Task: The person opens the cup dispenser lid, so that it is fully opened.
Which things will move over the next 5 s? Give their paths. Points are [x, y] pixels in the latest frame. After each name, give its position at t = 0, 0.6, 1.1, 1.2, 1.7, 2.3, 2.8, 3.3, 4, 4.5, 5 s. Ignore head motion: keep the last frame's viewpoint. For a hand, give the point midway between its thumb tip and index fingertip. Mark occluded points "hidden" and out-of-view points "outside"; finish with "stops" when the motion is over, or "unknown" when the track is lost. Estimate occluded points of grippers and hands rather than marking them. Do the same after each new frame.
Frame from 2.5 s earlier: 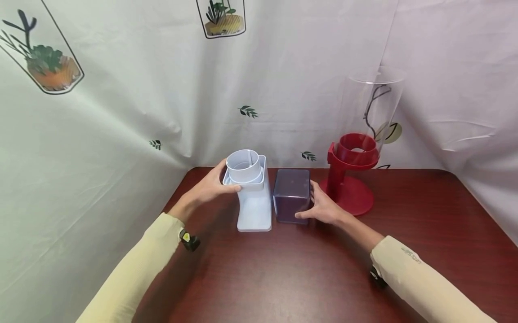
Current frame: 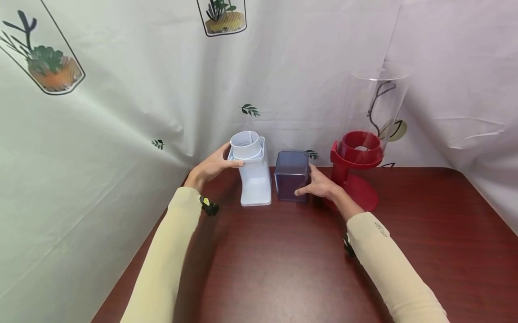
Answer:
left hand: [238, 152] [239, 149] [237, 148] [237, 148] [238, 147] [234, 151] [229, 152] [229, 150] [264, 150] [292, 153] [311, 153]
right hand: [295, 178] [295, 176] [294, 176] [293, 176] [294, 174] [296, 170] [299, 161] [300, 161] [321, 158] [347, 157] [374, 150]

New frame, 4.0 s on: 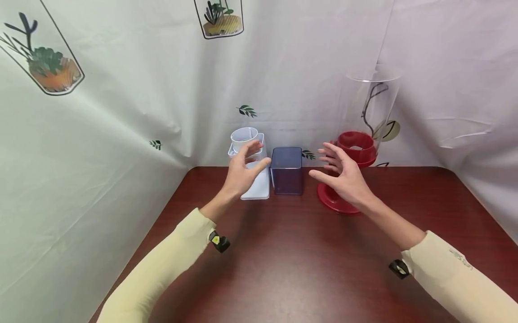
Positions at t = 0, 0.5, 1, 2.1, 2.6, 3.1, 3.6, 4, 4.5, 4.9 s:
red cup dispenser stand: [350, 167] [350, 167] [350, 167] [350, 167] [349, 173] [349, 172] [349, 173] [349, 173] [348, 178] [345, 180]
left hand: [261, 150] [288, 153] [307, 153] [335, 150] [338, 151] [342, 150] [344, 151] [343, 153] [341, 157] [338, 161]
right hand: [316, 158] [341, 156] [367, 149] [376, 136] [369, 133] [365, 130] [364, 130] [364, 132] [361, 138] [358, 140]

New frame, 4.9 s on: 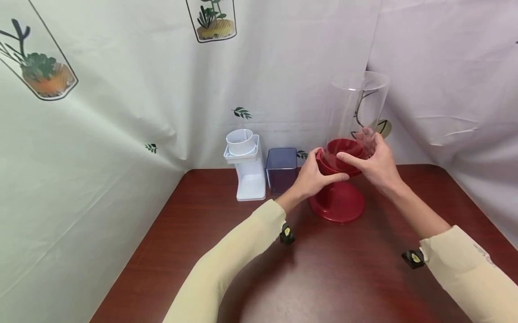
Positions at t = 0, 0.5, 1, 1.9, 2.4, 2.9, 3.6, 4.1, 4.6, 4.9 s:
red cup dispenser stand: [339, 179] [334, 185] [330, 193] [317, 205] [308, 211] [303, 217] [299, 220] stops
clear cylindrical dispenser cover: [353, 120] [349, 125] [343, 132] [324, 144] [313, 149] [306, 154] [301, 157] stops
left hand: [332, 160] [328, 168] [321, 175] [305, 188] [292, 196] [288, 199] [294, 202] stops
right hand: [351, 140] [346, 147] [340, 154] [325, 167] [315, 174] [309, 180] [305, 180] [302, 181] stops

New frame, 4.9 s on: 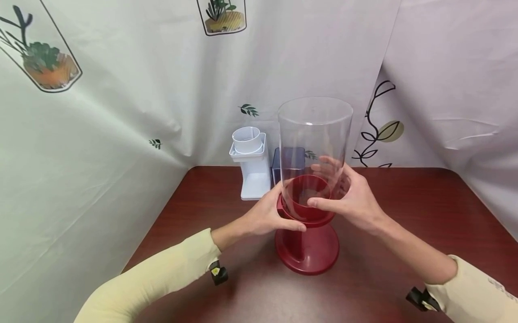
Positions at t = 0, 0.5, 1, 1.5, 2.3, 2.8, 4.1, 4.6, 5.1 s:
clear cylindrical dispenser cover: [312, 156] [310, 157] [311, 156] [311, 155] [312, 153] [313, 154] [326, 148] [330, 147] [339, 145]
right hand: [312, 179] [311, 181] [312, 179] [312, 179] [314, 176] [314, 178] [323, 171] [326, 170] [331, 168]

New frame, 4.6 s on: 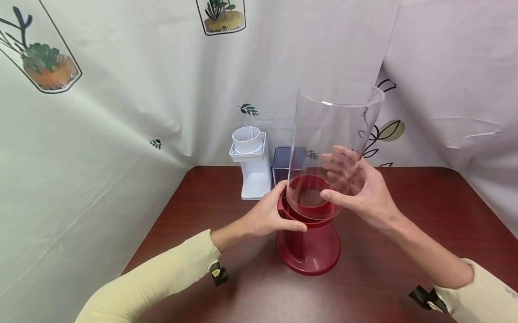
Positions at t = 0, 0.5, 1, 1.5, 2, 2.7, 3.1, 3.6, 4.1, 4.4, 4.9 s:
clear cylindrical dispenser cover: [330, 147] [339, 144] [355, 141] [373, 140] [392, 141] [406, 146] [407, 152] [407, 162] [402, 174] [400, 179] [397, 185]
right hand: [326, 170] [331, 168] [345, 167] [362, 167] [378, 168] [392, 173] [394, 177] [397, 186] [397, 195] [397, 199] [395, 203]

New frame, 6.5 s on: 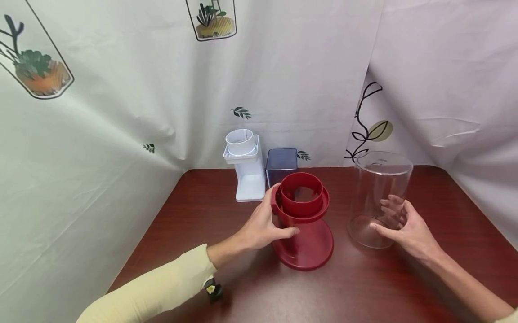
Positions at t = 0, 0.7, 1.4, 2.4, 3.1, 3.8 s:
red cup dispenser stand: [302, 221] [304, 219] [306, 218] [307, 218] [308, 216] [310, 214]
right hand: [381, 212] [380, 216] [379, 216] [391, 195] [389, 190] [389, 190]

